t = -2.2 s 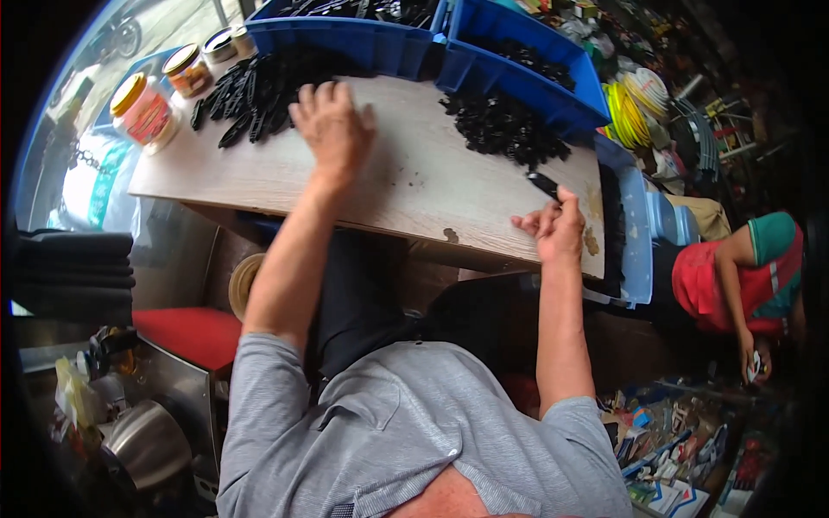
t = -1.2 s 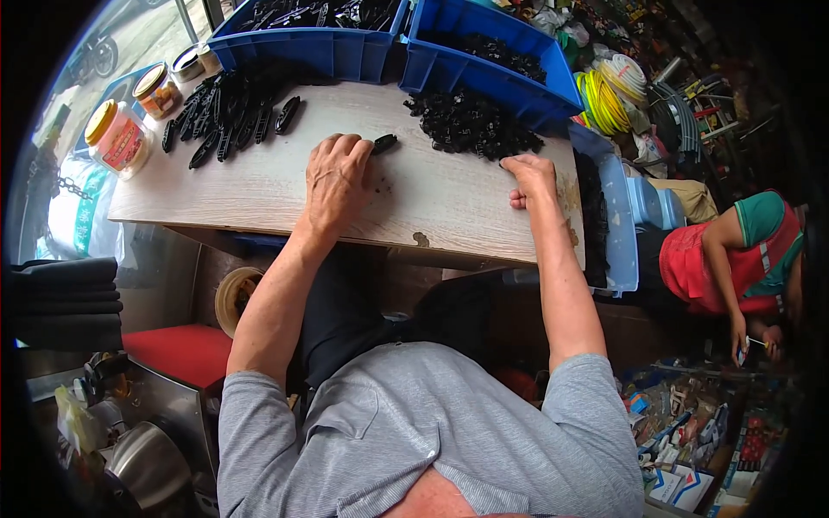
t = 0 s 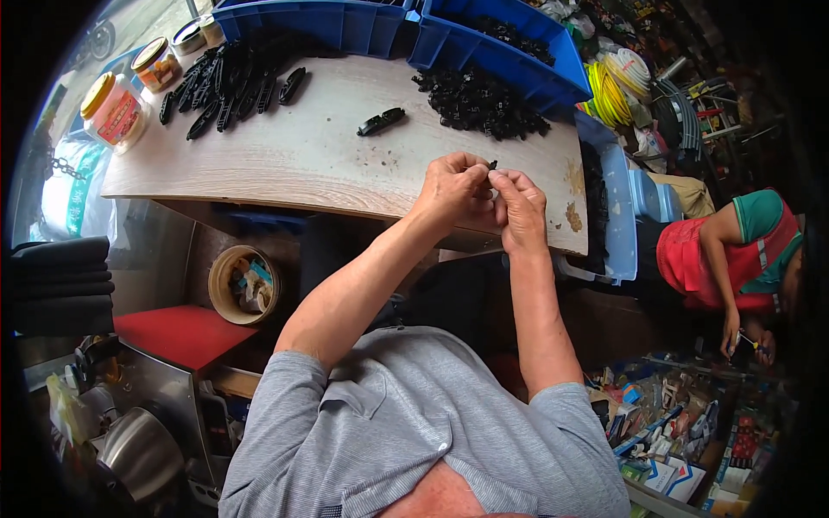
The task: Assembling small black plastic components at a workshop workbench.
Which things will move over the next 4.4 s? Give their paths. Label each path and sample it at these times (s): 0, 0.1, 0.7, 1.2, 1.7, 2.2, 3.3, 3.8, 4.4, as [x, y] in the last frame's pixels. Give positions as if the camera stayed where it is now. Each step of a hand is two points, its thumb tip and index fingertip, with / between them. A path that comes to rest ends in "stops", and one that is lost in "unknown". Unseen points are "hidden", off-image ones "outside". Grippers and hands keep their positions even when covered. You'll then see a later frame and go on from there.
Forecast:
long black plastic housing: [381, 122] [381, 122] [382, 117] [460, 172] [465, 179] [465, 180] hidden hidden hidden
long black plastic housing: [293, 85] [293, 85] [293, 85] [293, 85] [293, 85] [293, 85] [331, 84] [364, 112] [372, 117]
small black plastic clip: [492, 166] [492, 166] [473, 180] hidden hidden hidden hidden hidden hidden
left hand: [488, 168]/[489, 169] [485, 166]/[487, 171] [377, 125]/[371, 105] [448, 176]/[450, 165] [472, 184]/[473, 177] [461, 164]/[462, 171] [329, 97]/[335, 90] [356, 131]/[367, 116] [376, 138]/[379, 123]
right hand: [496, 174]/[495, 173] [494, 174]/[494, 174] [487, 178]/[487, 179] [495, 172]/[491, 175] [490, 176]/[485, 175] [482, 172]/[480, 172] [583, 169]/[575, 179] [528, 140]/[531, 143] [524, 136]/[527, 140]

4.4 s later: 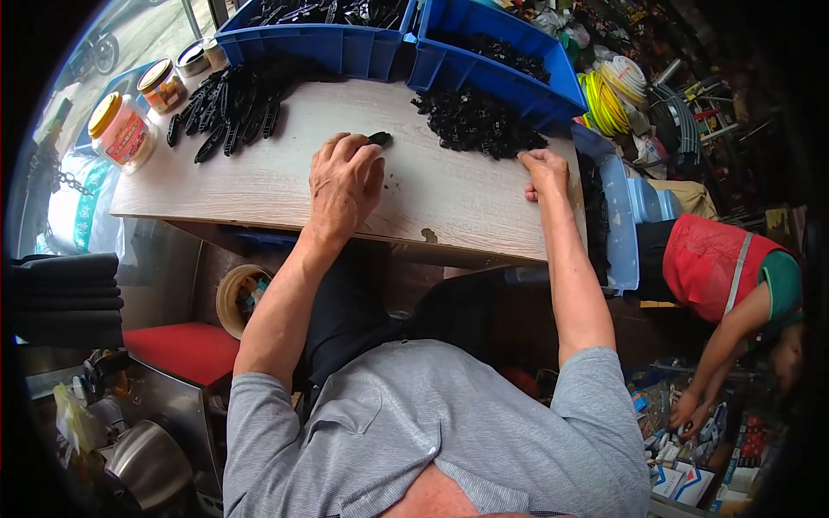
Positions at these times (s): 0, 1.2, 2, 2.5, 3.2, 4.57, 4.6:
long black plastic housing: [373, 141] [374, 142] [367, 146] [367, 146] [410, 165] [473, 197] [484, 195]
small black plastic clip: hidden [516, 162] [487, 184] [481, 197] [472, 183] hidden hidden
left hand: [378, 162]/[380, 148] [375, 159]/[376, 149] [482, 185]/[483, 187] [411, 160]/[396, 150] [401, 179]/[401, 164] [423, 174]/[421, 163] [390, 156]/[388, 140]
right hand: [522, 154]/[524, 157] [520, 158]/[520, 163] [492, 191]/[492, 188] [493, 192]/[492, 193] [486, 182]/[485, 181] [495, 185]/[494, 210] [506, 185]/[503, 211]

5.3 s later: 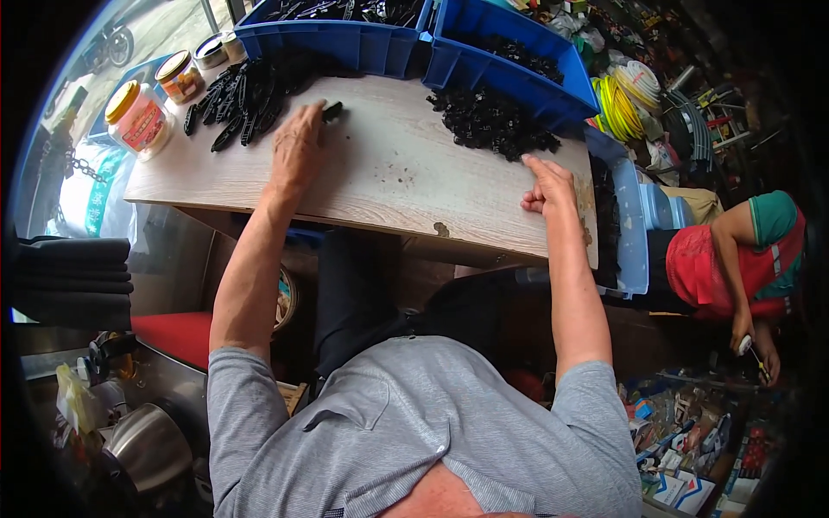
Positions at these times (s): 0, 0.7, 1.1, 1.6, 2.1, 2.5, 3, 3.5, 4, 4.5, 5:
long black plastic housing: [328, 114] [343, 120] [344, 121] [344, 121] [344, 121] [386, 140] [469, 189] [476, 195] [478, 203] [570, 179] hidden
small black plastic clip: hidden [527, 162] [513, 180] [504, 188] [497, 190] [494, 188] hidden hidden hidden hidden hidden
left hand: [313, 128]/[318, 104] [336, 136]/[342, 112] [466, 178]/[467, 155] [496, 182]/[496, 184] [398, 129]/[381, 120] [380, 149]/[379, 137] [470, 196]/[468, 183] [477, 188]/[477, 190] [474, 192]/[477, 194] [269, 130]/[268, 114] [309, 120]/[305, 108]
right hand: [524, 155]/[528, 164] [535, 164]/[533, 174] [526, 180]/[522, 191] [517, 180]/[505, 191] [509, 186]/[508, 188] [508, 185]/[505, 187] [502, 181]/[501, 179] [493, 186]/[491, 181] [492, 184]/[490, 200] [582, 180]/[568, 195] [542, 161]/[542, 172]

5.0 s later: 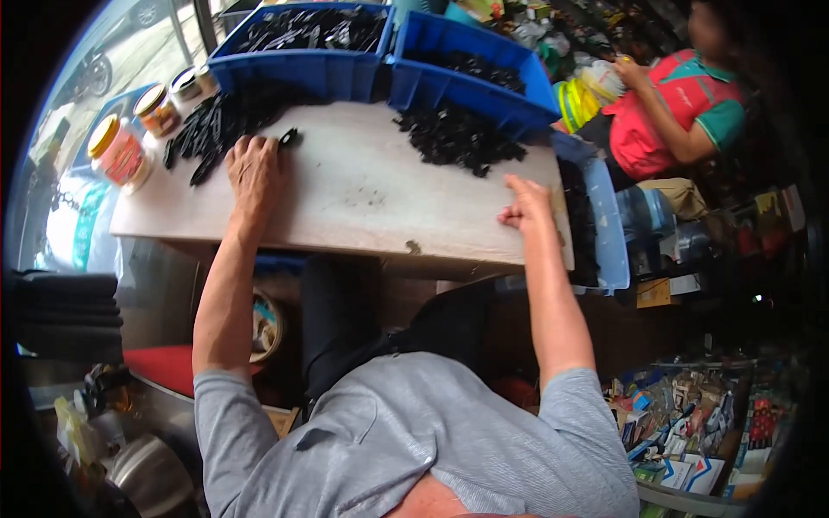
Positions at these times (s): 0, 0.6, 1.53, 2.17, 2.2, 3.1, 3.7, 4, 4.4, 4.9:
long black plastic housing: [285, 140] [317, 171] [317, 171] [339, 171] [339, 172] [401, 200] [430, 203] [429, 205] [438, 208] [431, 206]
small black plastic clip: hidden [482, 178] [451, 204] [447, 202] [446, 203] [451, 200] hidden hidden hidden hidden
left hand: [279, 154]/[274, 141] [359, 189]/[357, 177] [444, 198]/[444, 202] [334, 185]/[330, 177] [336, 185]/[332, 176] [392, 211]/[391, 197] [440, 209]/[439, 199] [437, 205]/[436, 202] [441, 203]/[441, 204] [442, 212]/[443, 206]
right hand: [506, 172]/[508, 183] [482, 178]/[486, 184] [457, 201]/[458, 194] [462, 204]/[460, 205] [461, 204]/[459, 205] [463, 203]/[463, 204] [455, 198]/[457, 193] stops

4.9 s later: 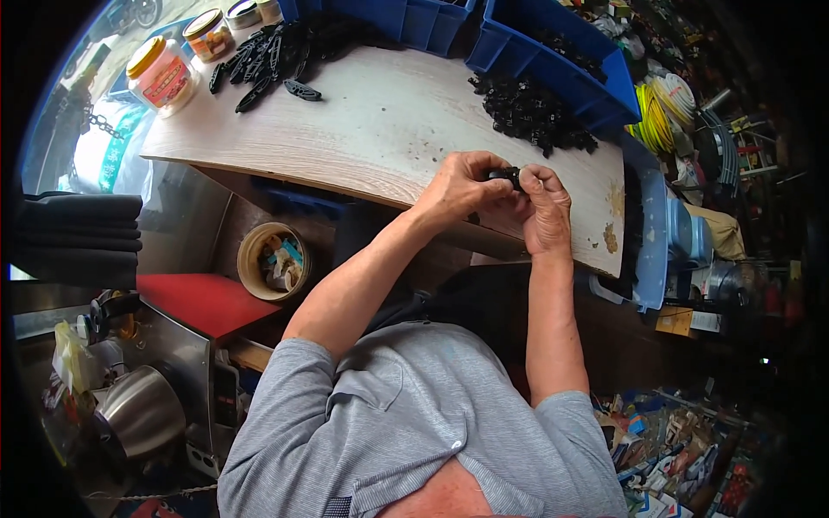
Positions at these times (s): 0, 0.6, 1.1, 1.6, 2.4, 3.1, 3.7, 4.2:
long black plastic housing: [503, 175] [503, 178] [601, 180] hidden hidden hidden hidden hidden
long black plastic housing: [303, 91] [303, 91] [303, 91] [303, 91] [303, 91] [303, 91] [406, 120] [485, 172]
small black plastic clip: hidden hidden hidden hidden [539, 166] [522, 174] [498, 176] hidden
left hand: [510, 184]/[511, 178] [498, 168]/[498, 171] [313, 106]/[321, 81] [396, 124]/[417, 95] [508, 182]/[506, 171] [511, 170]/[515, 175] [402, 124]/[396, 104] [495, 181]/[493, 167]
right hand: [526, 172]/[527, 170] [513, 172]/[513, 188] [612, 183]/[596, 193] [559, 155]/[560, 163] [545, 168]/[546, 173] [526, 178]/[528, 176] [512, 174]/[510, 176] [513, 166]/[516, 162]

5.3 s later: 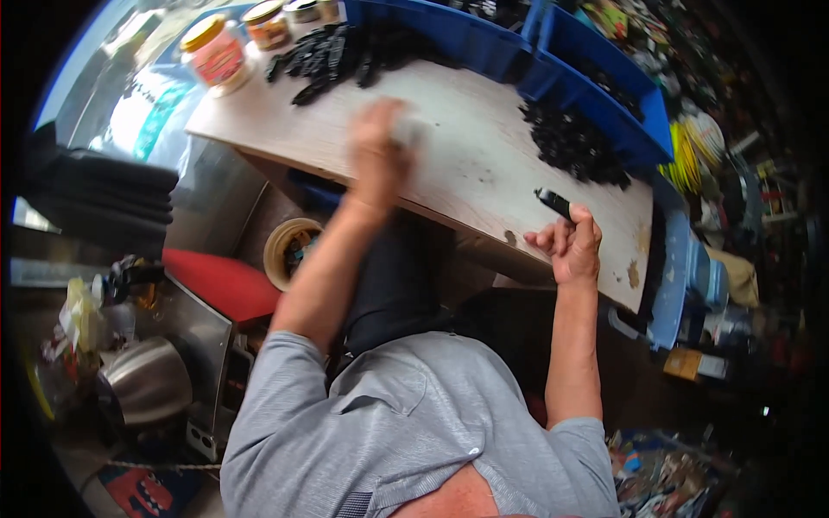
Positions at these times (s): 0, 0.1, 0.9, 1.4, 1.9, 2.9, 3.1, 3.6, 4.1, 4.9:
long black plastic housing: [556, 203] [595, 205] hidden hidden hidden hidden hidden hidden hidden hidden
long black plastic housing: [311, 92] [327, 96] [460, 141] [466, 144] [466, 144] [483, 162] [487, 166] [532, 201] [545, 205] [549, 206]
small black plastic clip: hidden hidden hidden [579, 188] [559, 204] [546, 203] [547, 202] hidden hidden hidden
left hand: [414, 130]/[410, 111] [341, 101]/[330, 82] [446, 147]/[452, 130] [492, 175]/[494, 162] [551, 197]/[553, 191] [479, 175]/[479, 163] [475, 171]/[478, 156] [541, 210]/[540, 199] [544, 196]/[540, 197] [511, 170]/[507, 165]
right hand: [577, 205]/[570, 226] [611, 211]/[597, 230] [576, 175]/[579, 184] [586, 187]/[581, 196] [569, 196]/[555, 208] [560, 203]/[558, 204] [561, 202]/[559, 203] [557, 200]/[559, 194] [554, 199]/[556, 195] [568, 202]/[562, 227]

